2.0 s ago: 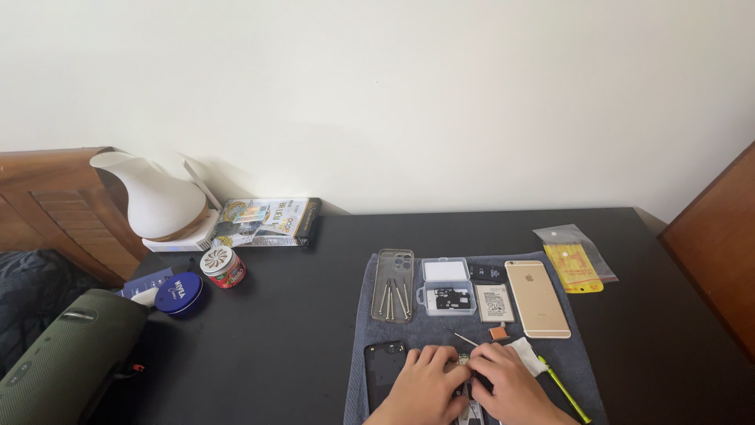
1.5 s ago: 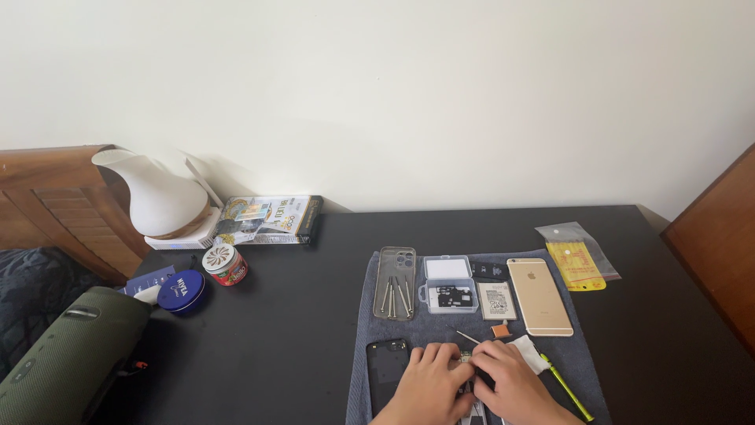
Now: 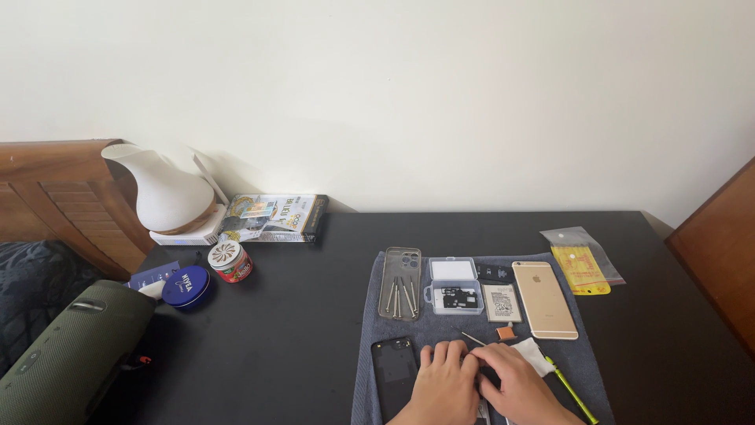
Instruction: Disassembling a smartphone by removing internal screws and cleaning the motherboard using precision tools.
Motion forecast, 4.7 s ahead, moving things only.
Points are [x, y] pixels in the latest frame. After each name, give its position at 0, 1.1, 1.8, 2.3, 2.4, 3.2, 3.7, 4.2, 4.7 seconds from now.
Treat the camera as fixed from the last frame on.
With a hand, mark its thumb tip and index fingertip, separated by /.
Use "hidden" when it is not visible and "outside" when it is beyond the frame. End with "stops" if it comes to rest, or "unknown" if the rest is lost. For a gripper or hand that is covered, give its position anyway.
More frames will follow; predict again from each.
opened smartphone with exposed motherboard: [479, 400] [472, 397] [460, 389] [458, 386] [458, 387] [462, 392] stops
left hand: [475, 386]/[472, 363] [465, 384]/[459, 375] [429, 383]/[424, 381] stops
right hand: [480, 378]/[469, 359] [471, 386]/[467, 375] [475, 389]/[476, 393] [472, 394]/[466, 387] [471, 392]/[466, 386] [472, 387]/[467, 383] [472, 388]/[466, 381] [471, 388]/[471, 387] [471, 386]/[472, 387]

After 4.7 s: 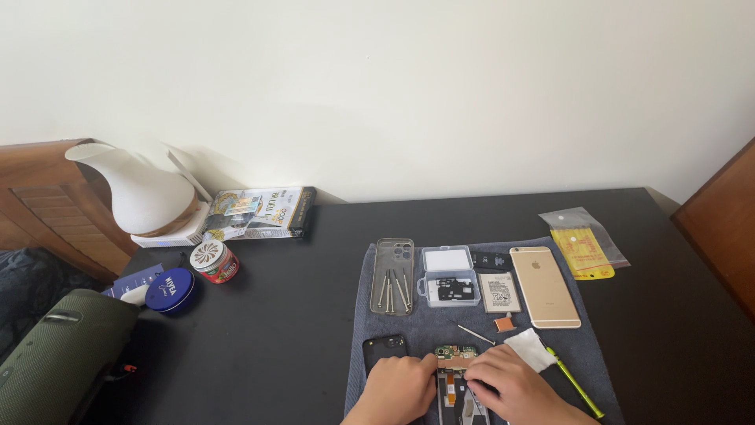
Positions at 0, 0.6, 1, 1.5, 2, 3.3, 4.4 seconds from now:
left hand: [429, 377]/[421, 378] [429, 377]/[422, 376] [430, 375]/[422, 377] [429, 376]/[422, 377] [429, 377]/[422, 377] [439, 369]/[455, 359] [449, 364]/[435, 370]
right hand: [468, 381]/[469, 382] [470, 382]/[462, 374] [469, 382]/[462, 377] [469, 381]/[463, 378] [469, 381]/[462, 377] [472, 373]/[464, 357] [469, 384]/[456, 370]

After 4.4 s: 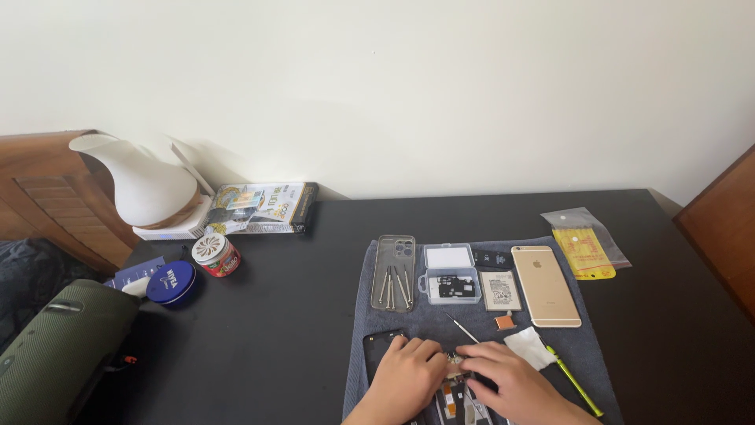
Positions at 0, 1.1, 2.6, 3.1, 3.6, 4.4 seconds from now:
left hand: [450, 362]/[435, 368] [440, 361]/[438, 369] [434, 361]/[432, 357] [430, 365]/[434, 362] [449, 367]/[425, 374] [445, 361]/[427, 376]

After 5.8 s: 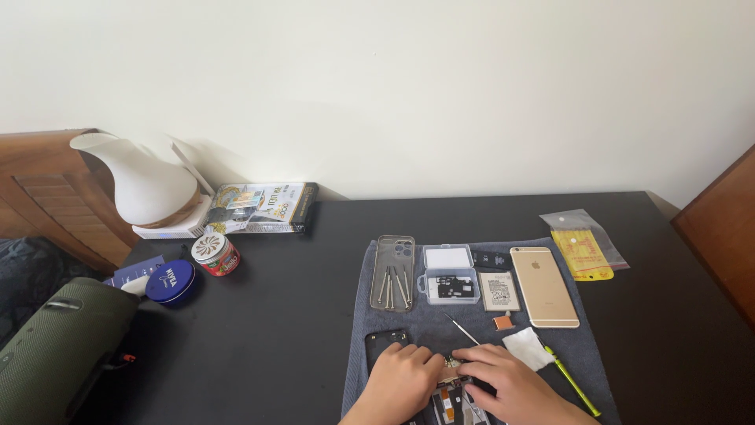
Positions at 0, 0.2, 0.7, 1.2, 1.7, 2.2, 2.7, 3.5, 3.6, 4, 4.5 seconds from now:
small square camera module: hidden hidden hidden hidden [427, 349] [422, 337] [420, 338] [420, 338] [421, 338] [423, 333] [425, 327]
left hand: [437, 365]/[426, 377] [441, 365]/[427, 377] [426, 363]/[428, 377] [442, 358]/[429, 374] [421, 346]/[429, 343] [409, 336]/[418, 333] [427, 367]/[395, 333] [419, 352]/[413, 334] [421, 350]/[417, 341] [420, 331]/[414, 339] [414, 315]/[414, 324]
right hand: [466, 386]/[453, 375] [468, 386]/[453, 375] [466, 385]/[456, 373] [467, 385]/[455, 376] [467, 385]/[452, 371] [467, 385]/[453, 372] [464, 386]/[456, 373] [473, 371]/[462, 363] stops

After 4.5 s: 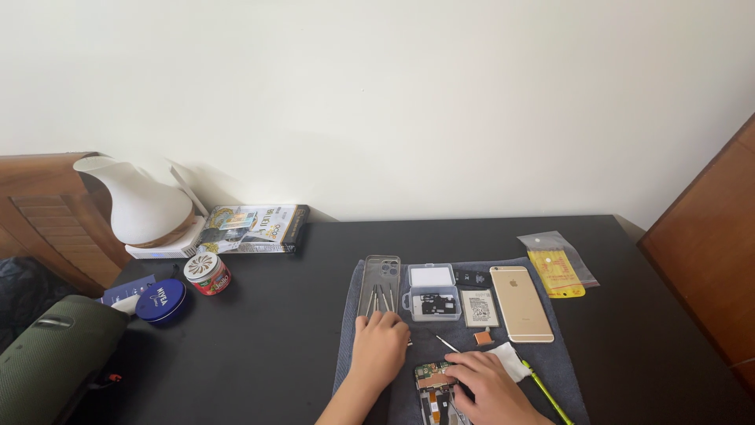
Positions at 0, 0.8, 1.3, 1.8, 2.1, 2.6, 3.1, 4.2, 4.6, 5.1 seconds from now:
left hand: [399, 332]/[399, 341] [419, 374]/[412, 383] [450, 381]/[420, 374] [446, 376]/[425, 373] [452, 380]/[426, 370] [451, 376]/[425, 373] [431, 365]/[429, 375] stops

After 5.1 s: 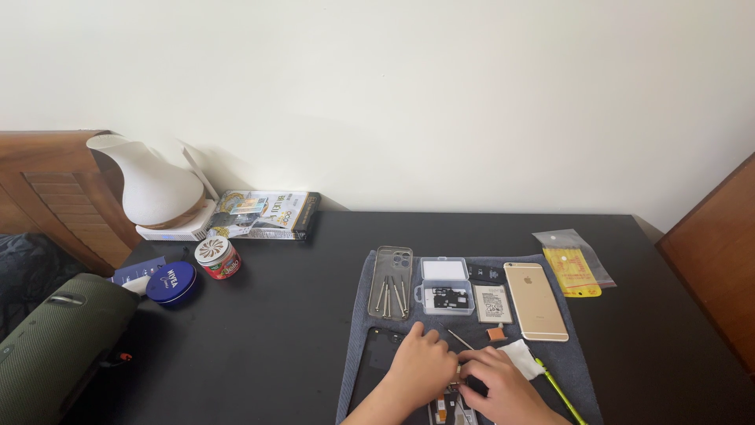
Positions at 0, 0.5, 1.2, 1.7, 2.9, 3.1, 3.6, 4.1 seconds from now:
left hand: [440, 362]/[438, 370] [462, 375]/[440, 365] [424, 334]/[432, 334] [428, 337]/[434, 338] [420, 340]/[410, 336] [419, 341]/[411, 338] [428, 336]/[422, 338] [427, 335]/[421, 338]

